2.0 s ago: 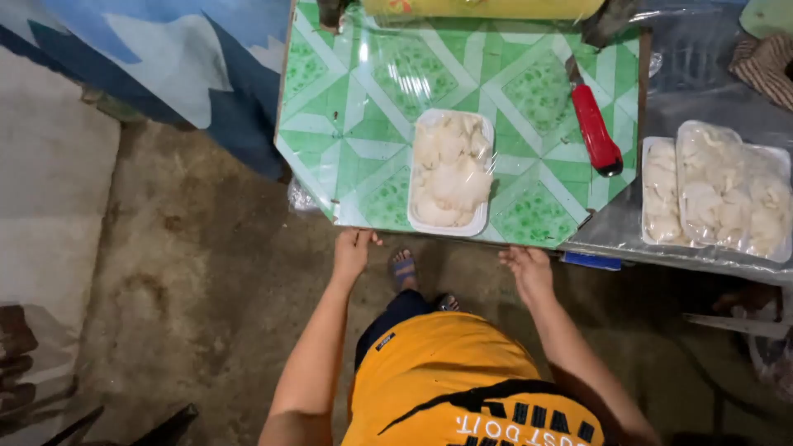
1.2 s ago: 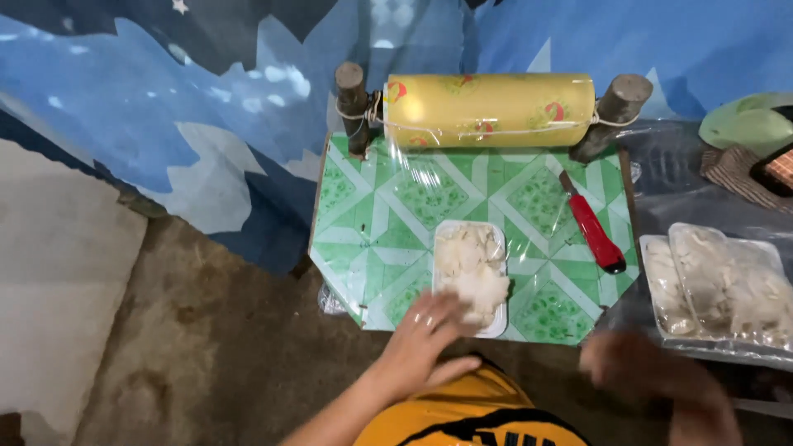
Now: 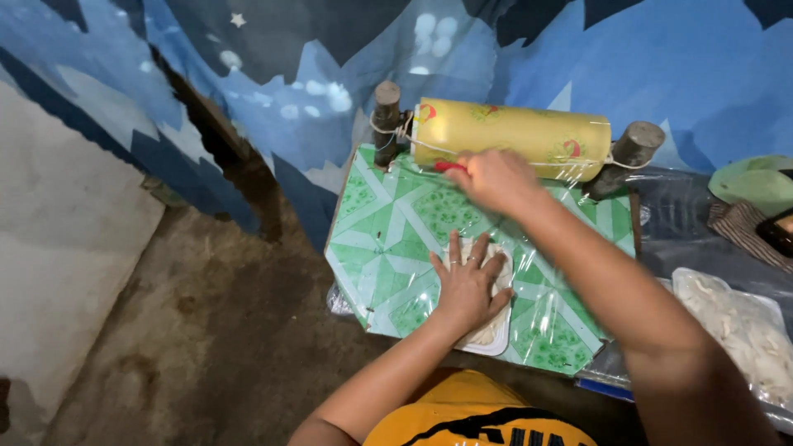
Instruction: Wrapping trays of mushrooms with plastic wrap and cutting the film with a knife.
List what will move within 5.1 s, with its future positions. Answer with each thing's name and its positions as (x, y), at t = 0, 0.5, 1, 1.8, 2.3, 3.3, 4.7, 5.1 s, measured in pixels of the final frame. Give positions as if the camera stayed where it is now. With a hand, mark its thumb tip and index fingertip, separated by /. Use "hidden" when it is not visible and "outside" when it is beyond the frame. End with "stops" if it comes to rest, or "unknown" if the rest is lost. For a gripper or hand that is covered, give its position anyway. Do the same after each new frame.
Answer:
white tray of mushrooms: (477, 297) (480, 296) (478, 293) (478, 292) (476, 293) (486, 324) (485, 298) (462, 286)
red utility knife: (456, 167) (639, 209) (600, 251) stops
sheet of clear plastic wrap: (483, 273) (483, 276) (482, 276) (485, 279) (484, 281) (474, 318) (486, 296) (454, 282)
left hand: (508, 292)/(502, 258) (511, 292)/(504, 257) (503, 283)/(498, 259) (505, 289)/(501, 257) (489, 276)/(501, 250) (428, 273)/(438, 283) (495, 284)/(473, 271) (480, 266)/(473, 253)
right hand: (445, 181)/(461, 184) (629, 213)/(645, 234) (486, 300)/(517, 260) (549, 208)/(556, 209) (479, 304)/(515, 265) (521, 311)/(487, 288) (555, 303)/(509, 279) (505, 353)/(497, 358)

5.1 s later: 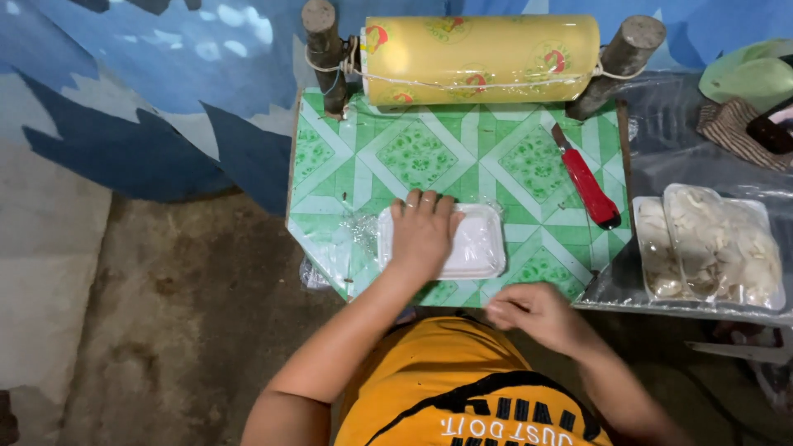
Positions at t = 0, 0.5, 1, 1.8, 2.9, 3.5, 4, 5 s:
sheet of clear plastic wrap: (431, 240) (435, 244) (438, 242) (443, 242) (442, 244) (442, 244) (440, 243) (447, 245)
left hand: (458, 219)/(449, 204) (461, 212)/(475, 201) (467, 216)/(469, 210) (485, 253)/(477, 213) (487, 232)/(476, 217) (484, 220)/(478, 215) (484, 217)/(478, 213) (495, 241)/(481, 211)
right hand: (493, 307)/(486, 314) (499, 299)/(504, 303) (481, 232)/(477, 213) (538, 255)/(544, 243) (532, 218)/(524, 219) (558, 230)/(561, 234) (576, 237)/(575, 241) (556, 229)/(535, 210)

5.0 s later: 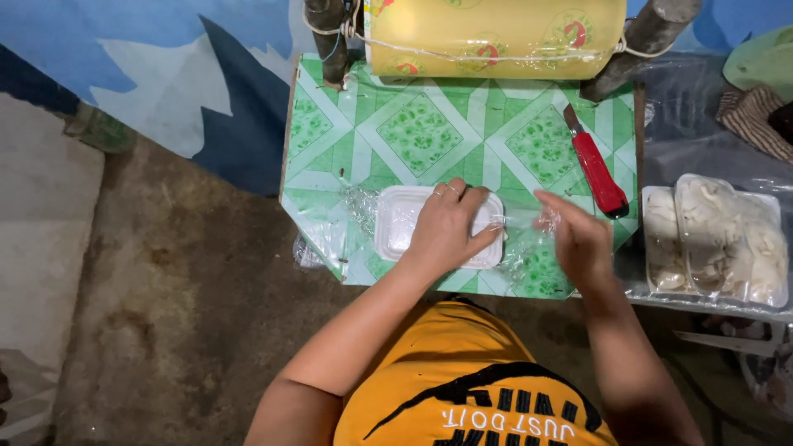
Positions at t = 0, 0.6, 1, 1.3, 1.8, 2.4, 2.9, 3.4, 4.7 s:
sheet of clear plastic wrap: (446, 228) (447, 232) (448, 233) (446, 231) (447, 232) (452, 224) (450, 224) (426, 226) (435, 230)
left hand: (497, 226)/(484, 195) (496, 251)/(485, 253) (489, 219)/(480, 247) (489, 217)/(484, 244) (484, 215)/(484, 238) (486, 218)/(473, 228) (472, 202)/(470, 201) (367, 170)/(358, 172) (390, 174)/(383, 184)
right hand: (561, 217)/(541, 196) (564, 246)/(556, 241) (512, 292)/(510, 293) (565, 266)/(554, 267) (534, 279)/(534, 276) (569, 211)/(563, 228) (539, 208)/(556, 221) (414, 254)/(421, 186) (400, 277)/(418, 174)

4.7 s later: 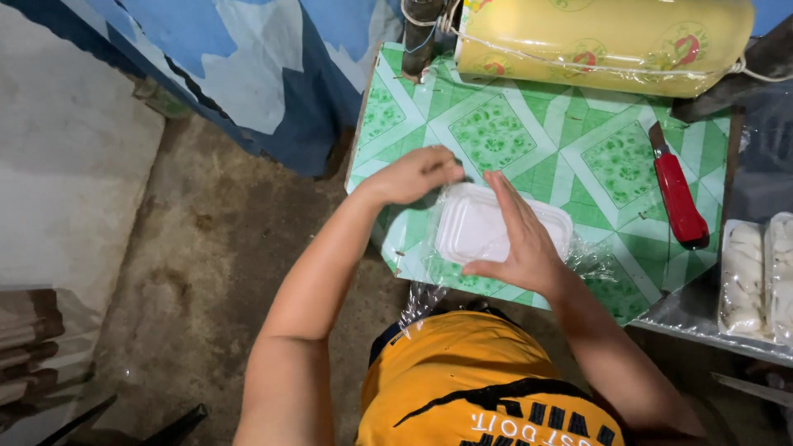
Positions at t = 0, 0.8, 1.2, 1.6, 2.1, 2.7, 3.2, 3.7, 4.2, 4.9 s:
white tray of mushrooms: (503, 232) (501, 232) (500, 234) (501, 232) (500, 233) (503, 236) (500, 234) (506, 232) (555, 242) (506, 303)
sheet of clear plastic wrap: (501, 235) (497, 236) (495, 238) (494, 237) (493, 236) (497, 235) (495, 234) (493, 231) (559, 240) (507, 299)
left hand: (461, 173)/(450, 182) (419, 223)/(410, 210) (405, 236)/(397, 219) (400, 227)/(401, 202) (438, 285)/(422, 261) (385, 190)/(390, 201) (376, 195)/(381, 207) (496, 289)/(504, 239) (511, 224)/(520, 225) (515, 259)/(520, 227)
right hand: (459, 278)/(493, 177) (484, 211)/(467, 182) (477, 216)/(458, 190) (462, 244)/(444, 218) (454, 296)/(433, 230) (497, 244)/(513, 250) (494, 205)/(507, 208) (587, 207)/(593, 211) (615, 228)/(629, 204) (532, 255)/(534, 238)

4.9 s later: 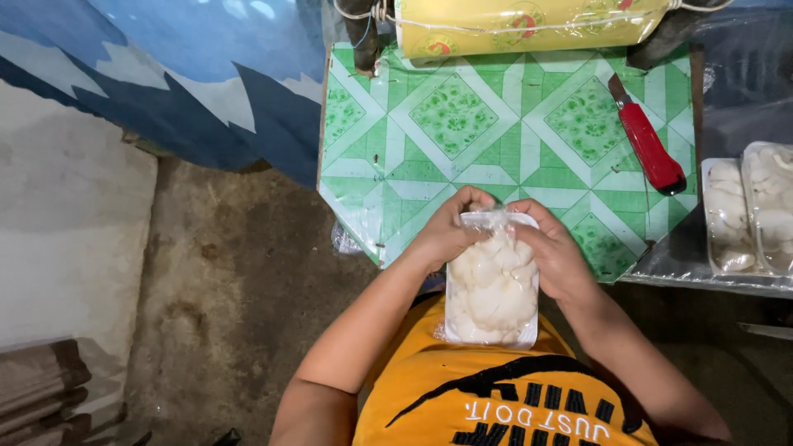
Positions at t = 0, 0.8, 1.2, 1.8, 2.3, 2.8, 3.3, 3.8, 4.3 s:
white tray of mushrooms: (492, 278) (488, 276) (484, 281) (480, 279) (490, 279) (489, 280) (485, 286) stops
sheet of clear plastic wrap: (492, 274) (485, 268) (479, 258) (479, 272) (491, 268) (490, 262) (484, 268) (480, 272) (487, 270)
left hand: (493, 233)/(493, 201) (488, 239)/(482, 168) (465, 124)/(451, 149) (540, 226)/(508, 217) (482, 195)/(488, 194) (509, 190)/(491, 183) (505, 154)/(531, 133) (485, 161)/(487, 161) (495, 191)/(501, 190)
right hand: (509, 227)/(509, 209) (494, 258)/(509, 184) (485, 269)/(509, 193) (477, 266)/(483, 213) (495, 262)/(508, 209) (491, 255)/(502, 200) (495, 272)/(491, 216) (486, 294)/(488, 184) (488, 289)/(483, 220)

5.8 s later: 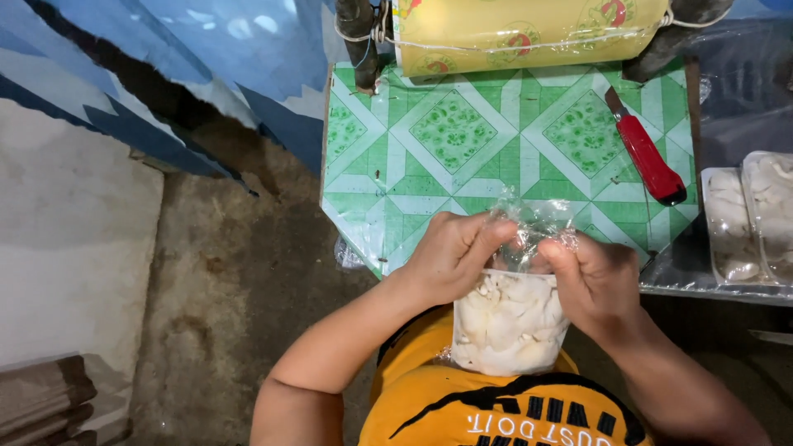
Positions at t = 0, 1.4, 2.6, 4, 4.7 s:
white tray of mushrooms: (508, 320) (506, 310) (490, 251) (514, 272) (529, 259)
sheet of clear plastic wrap: (514, 291) (506, 310) (488, 248) (505, 243) (519, 232)
left hand: (509, 225)/(500, 258) (466, 208)/(494, 225) (444, 195)/(462, 212) (422, 123)/(433, 124) (504, 131)/(481, 145)
right hand: (539, 243)/(542, 265) (517, 290)/(518, 256) (533, 274)/(506, 237) (512, 296)/(521, 236) (523, 282)/(540, 225)

